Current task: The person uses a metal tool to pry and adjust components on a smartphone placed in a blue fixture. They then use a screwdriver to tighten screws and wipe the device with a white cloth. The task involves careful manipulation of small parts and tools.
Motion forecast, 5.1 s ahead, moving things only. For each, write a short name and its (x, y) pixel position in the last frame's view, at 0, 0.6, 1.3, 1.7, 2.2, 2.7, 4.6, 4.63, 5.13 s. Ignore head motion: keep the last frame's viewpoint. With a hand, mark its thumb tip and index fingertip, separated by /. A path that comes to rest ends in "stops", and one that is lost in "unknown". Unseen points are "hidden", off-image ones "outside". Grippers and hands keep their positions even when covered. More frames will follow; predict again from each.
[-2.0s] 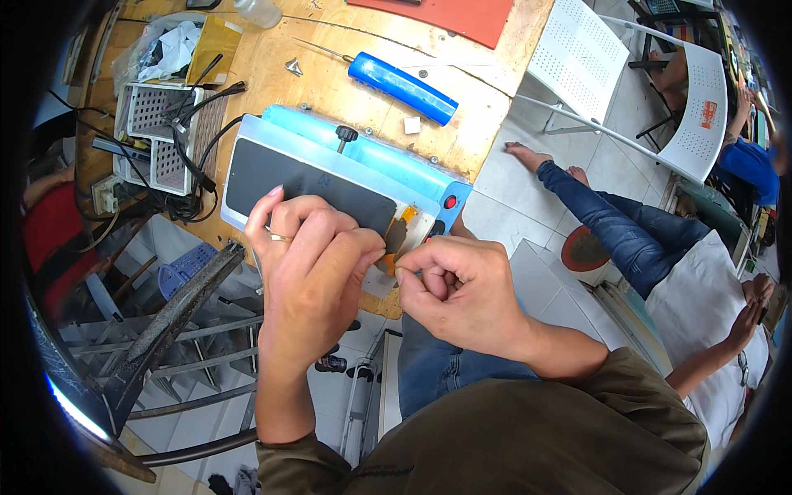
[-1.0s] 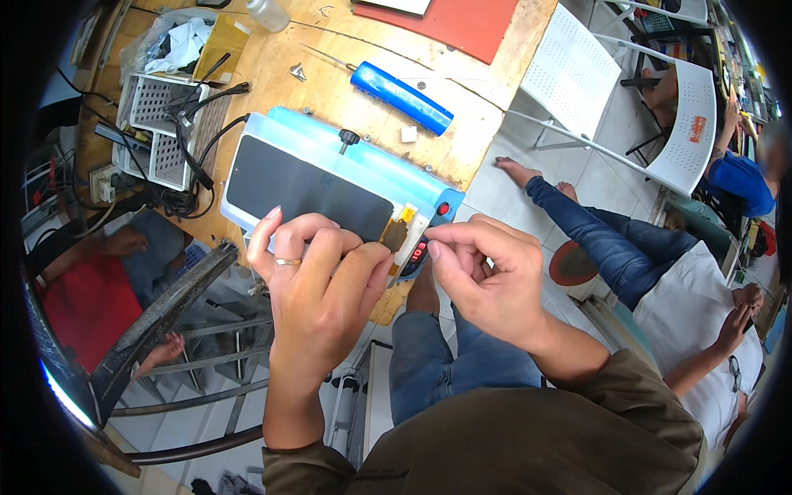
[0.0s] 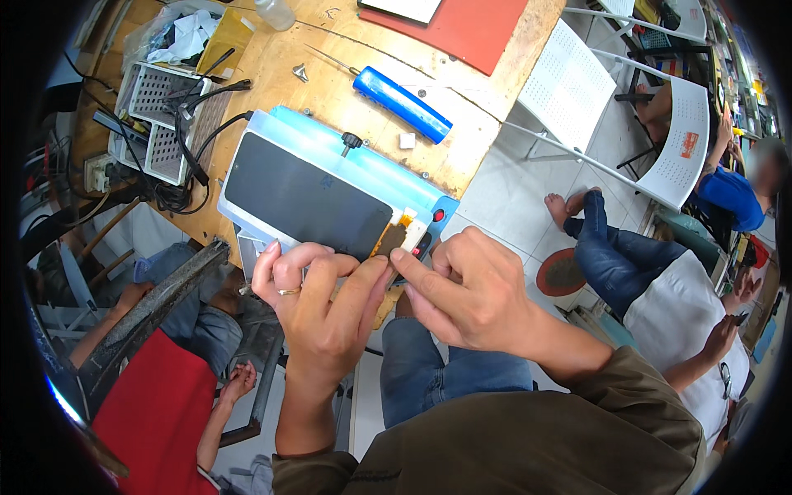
left hand: (380, 275)/(376, 265) (375, 266)/(371, 258) (362, 335)/(359, 335) (296, 308)/(296, 307) (373, 321)/(370, 323) (266, 352)/(244, 327) (545, 68)/(522, 56) (535, 94)/(512, 82) (392, 330)/(382, 319)
right hand: (421, 283)/(399, 249) (456, 207)/(452, 187) (478, 149)/(474, 118) (486, 147)/(473, 116) (469, 156)/(462, 120) (472, 255)/(476, 233) (538, 91)/(539, 99) (535, 84)/(536, 92) (542, 158)/(546, 163)

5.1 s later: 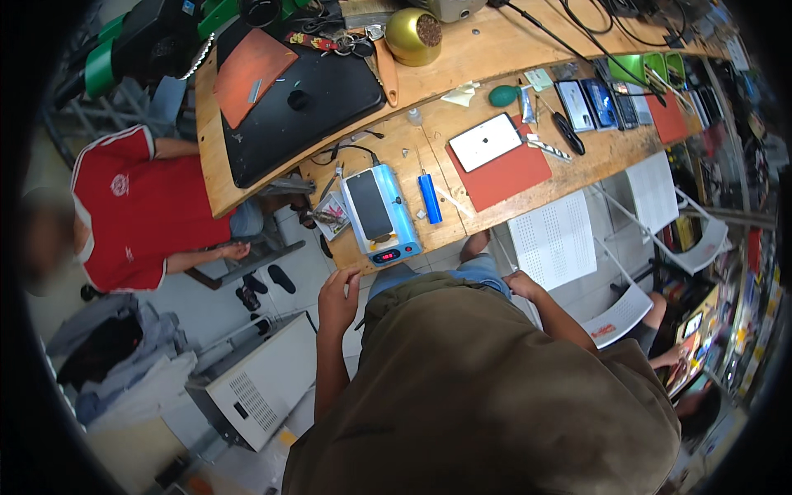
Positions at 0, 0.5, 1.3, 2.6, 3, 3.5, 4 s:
left hand: (356, 277)/(356, 271) (316, 259)/(319, 255) (331, 253)/(329, 253) (325, 282)/(325, 278) (335, 283)/(334, 279) (357, 282)/(354, 282) (356, 269)/(353, 269)
right hand: (501, 279)/(503, 285) (457, 303)/(458, 295) (452, 303)/(453, 297) (462, 216)/(463, 210) (528, 159)/(533, 155) (525, 163)/(534, 152) (516, 211)/(522, 196)

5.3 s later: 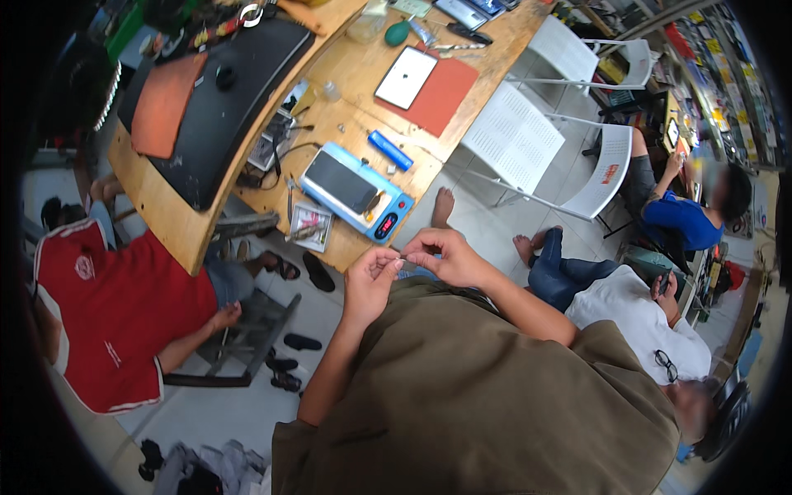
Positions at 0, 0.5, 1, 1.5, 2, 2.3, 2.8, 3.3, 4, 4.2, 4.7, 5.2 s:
small flat metal blade: (403, 256) (393, 199) (378, 197) (376, 201) (376, 205) (382, 197) (374, 209) hidden hidden hidden hidden (413, 183)
left hand: (397, 260)/(396, 254) (369, 227)/(362, 216) (371, 217)/(368, 207) (370, 217)/(367, 212) (372, 218)/(368, 212) (371, 217)/(366, 214) (369, 217)/(364, 217) (366, 217)/(361, 217) (362, 217)/(359, 221) (361, 219)/(357, 223) (350, 226)/(348, 230) (335, 264)/(339, 262)
right hand: (408, 258)/(404, 250) (403, 211)/(402, 206) (386, 201)/(386, 199) (385, 207)/(384, 205) (385, 213)/(384, 210) (391, 208)/(386, 201) (396, 235)/(382, 213) (395, 235)/(383, 214) (394, 238)/(382, 216) (396, 237)/(383, 216) (398, 236)/(383, 215) (422, 193)/(417, 183)

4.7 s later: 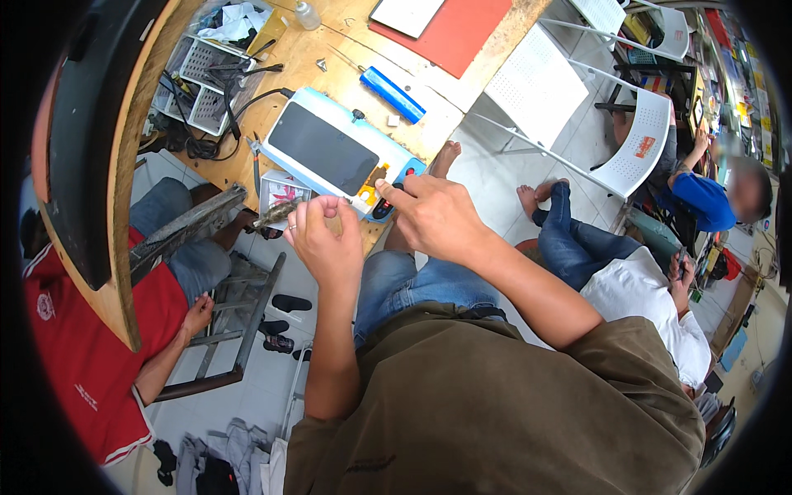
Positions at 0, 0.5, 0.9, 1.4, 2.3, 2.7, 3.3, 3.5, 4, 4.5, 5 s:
blue rotary tool with metal shaft: (392, 94) (392, 94) (392, 94) (380, 83) (453, 243) stops
small flat metal blade: hidden (431, 147) (431, 80) (428, 77) (421, 70) stops
left hand: (339, 202)/(335, 207) (322, 251)/(326, 248) (316, 245)/(319, 238) (320, 226)/(331, 230) (370, 199)/(330, 208) (369, 198)/(326, 206) (363, 197)/(333, 206) (364, 199)/(332, 205) stops
right hand: (404, 214)/(384, 186) (437, 154)/(429, 140) (423, 82)/(426, 72) (387, 100)/(388, 78) (454, 251)/(428, 228) unknown

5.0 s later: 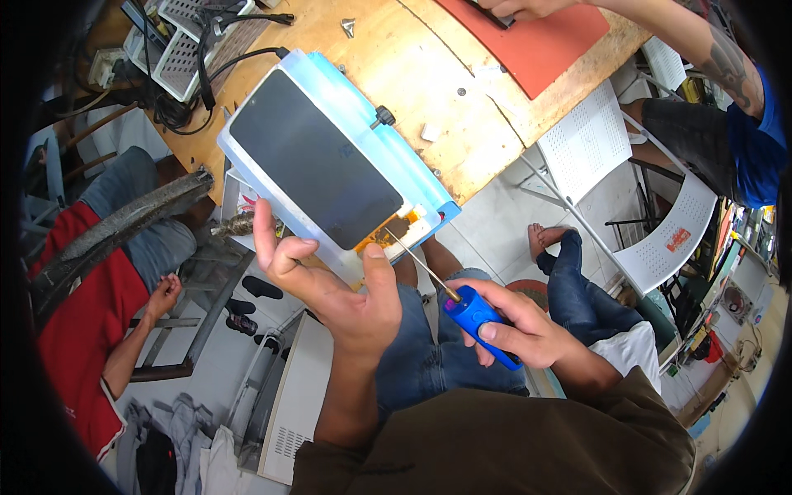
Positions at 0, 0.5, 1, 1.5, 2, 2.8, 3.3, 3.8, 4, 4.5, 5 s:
left hand: (364, 246)/(314, 245) (365, 247)/(314, 244) (364, 245)/(312, 245) (364, 244)/(309, 243) (367, 243)/(307, 241) (366, 243)/(307, 243) (365, 243)/(308, 242) (365, 242)/(306, 241) (366, 242)/(305, 240) (367, 241)/(303, 239) (361, 243)/(300, 233)

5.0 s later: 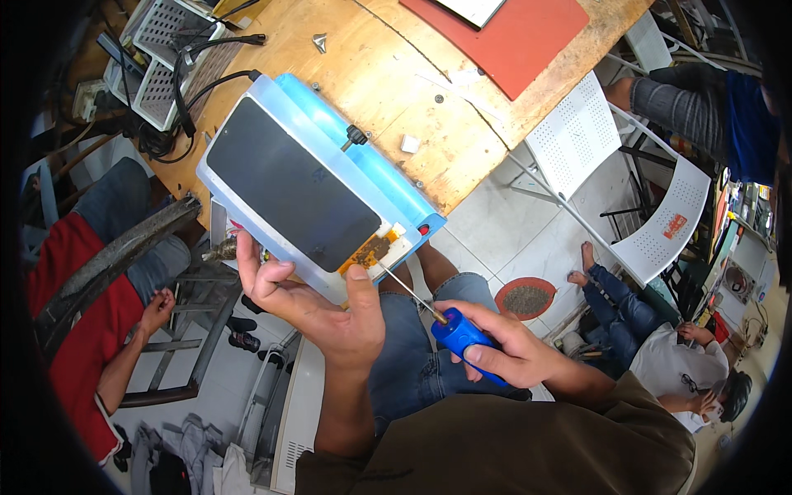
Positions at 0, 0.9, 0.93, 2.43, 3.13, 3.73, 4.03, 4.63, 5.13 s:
blue rotary tool with metal shaft: (468, 345) (465, 349) (461, 352) (418, 74) stops
small white cloth pad: (410, 144) (410, 144) (410, 144) (434, 136) (382, 253) (369, 252) (374, 221) (312, 273) (357, 229)
left hand: (347, 262)/(285, 257) (344, 269)/(280, 258) (345, 269)/(281, 258) (371, 288)/(365, 277) (378, 276)/(372, 264) (378, 279)/(372, 264) (382, 278)/(376, 266) (314, 316)/(317, 318) (309, 287)/(300, 285)
right hand: (464, 350)/(441, 300) (459, 359)/(433, 308) (458, 360)/(432, 309) (444, 159)/(444, 136) (419, 270)/(412, 252) (435, 260)/(416, 244) (428, 234)/(418, 219) (345, 268)/(346, 268) (387, 230)/(393, 224)

